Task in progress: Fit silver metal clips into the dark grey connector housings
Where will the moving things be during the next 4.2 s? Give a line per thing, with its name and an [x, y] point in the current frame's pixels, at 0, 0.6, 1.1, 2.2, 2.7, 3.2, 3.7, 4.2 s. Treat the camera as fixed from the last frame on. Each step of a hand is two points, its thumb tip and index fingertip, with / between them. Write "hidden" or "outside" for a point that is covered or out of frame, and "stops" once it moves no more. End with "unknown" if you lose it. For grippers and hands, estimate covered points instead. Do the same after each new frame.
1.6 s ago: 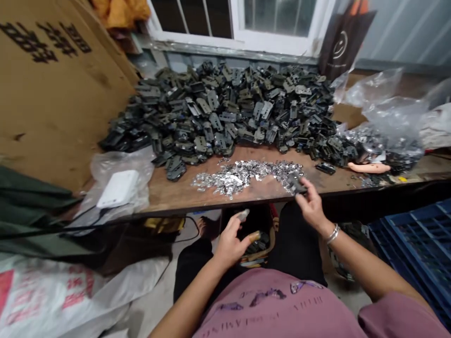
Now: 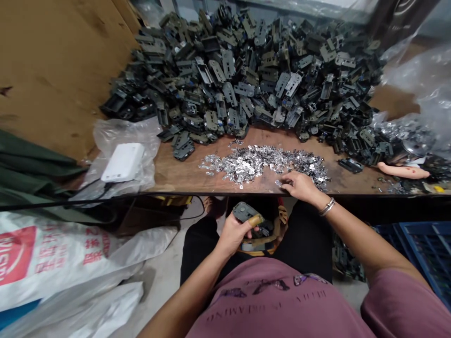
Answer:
dark grey connector housing: [245, 212] [252, 208] [261, 224] [256, 229] [250, 229] [255, 235] [251, 231] [253, 236]
small silver metal clip: [278, 182] [278, 183] [275, 214] hidden hidden hidden hidden hidden
left hand: [261, 217]/[254, 219] [267, 215]/[258, 208] [273, 232]/[264, 216] [272, 240]/[259, 231] [264, 240]/[253, 226] [265, 245]/[261, 230] [265, 240]/[253, 228] [261, 254]/[256, 227]
right hand: [283, 185]/[282, 182] [282, 187]/[282, 190] [276, 216]/[274, 219] [277, 228]/[263, 226] [281, 229]/[277, 212] [272, 232]/[265, 227] [271, 223]/[270, 214] [265, 225]/[260, 215]

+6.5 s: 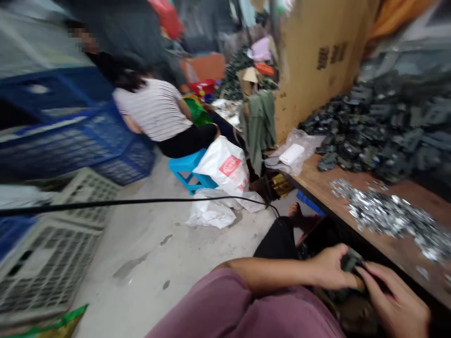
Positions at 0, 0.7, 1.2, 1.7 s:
left hand: [366, 293]/[355, 265] [365, 278]/[358, 263] [362, 279]/[357, 264] [356, 287]/[354, 268]

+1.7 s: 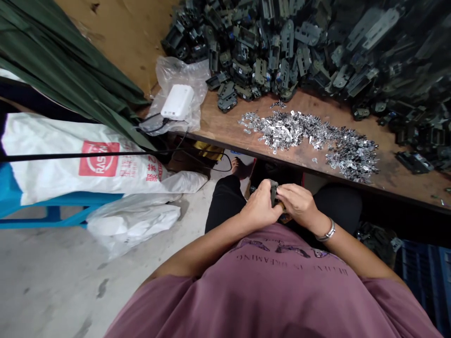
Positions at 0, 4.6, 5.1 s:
left hand: [280, 204]/[276, 192] [301, 182]/[302, 180] [290, 177]/[292, 194]

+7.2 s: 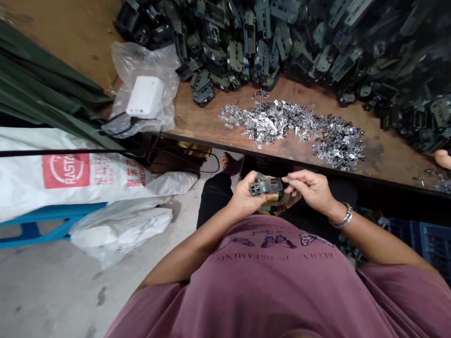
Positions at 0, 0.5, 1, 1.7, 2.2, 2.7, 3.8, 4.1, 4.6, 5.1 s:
dark grey connector housing: [266, 186] [265, 185] [267, 179] [268, 180] [270, 177] [269, 177] [251, 184] hidden hidden hidden
dark grey connector housing: hidden hidden hidden hidden hidden hidden hidden hidden [271, 79] [281, 82]
small silver metal clip: hidden hidden [297, 129] [289, 149] [274, 168] hidden hidden hidden hidden hidden
left hand: [278, 197]/[269, 183] [274, 196]/[268, 178] [272, 176]/[272, 170] [278, 174]/[272, 171] [277, 181]/[275, 168] [279, 184]/[273, 174] [244, 162]/[256, 170] [271, 182]/[264, 190] [275, 173]/[271, 174] [268, 160]/[266, 164]
right hand: [287, 182]/[285, 180] [280, 178]/[274, 172] [295, 136]/[294, 139] [291, 151]/[292, 150] [278, 170]/[277, 169] [279, 175]/[272, 177] [286, 183]/[282, 182] [295, 155]/[290, 154] [279, 84]/[274, 77] [292, 81]/[287, 82]

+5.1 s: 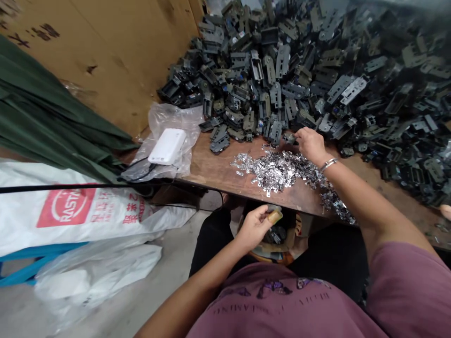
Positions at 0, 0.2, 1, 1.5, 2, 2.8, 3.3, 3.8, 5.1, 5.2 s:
dark grey connector housing: [290, 138] [282, 196] [281, 218] [282, 220] [289, 220] [293, 238] [293, 241] [286, 238] [272, 225] [272, 228]
small silver metal clip: hidden hidden [310, 194] [304, 201] [306, 214] hidden hidden hidden hidden hidden
left hand: [281, 216]/[277, 217] [289, 221]/[279, 202] [290, 222]/[278, 213] [296, 229]/[282, 217] [303, 232]/[289, 217] [306, 254]/[296, 234] [304, 256]/[297, 236] [300, 254]/[285, 234] [274, 223]/[274, 214] [276, 222]/[274, 216]
right hand: [300, 138]/[295, 138] [295, 190]/[290, 194] [313, 193]/[311, 196] [310, 199]/[309, 200] [311, 216]/[311, 221] [314, 243]/[307, 244] [311, 246]/[305, 247] [303, 238]/[299, 227] [306, 189]/[303, 185] [303, 188]/[302, 184]

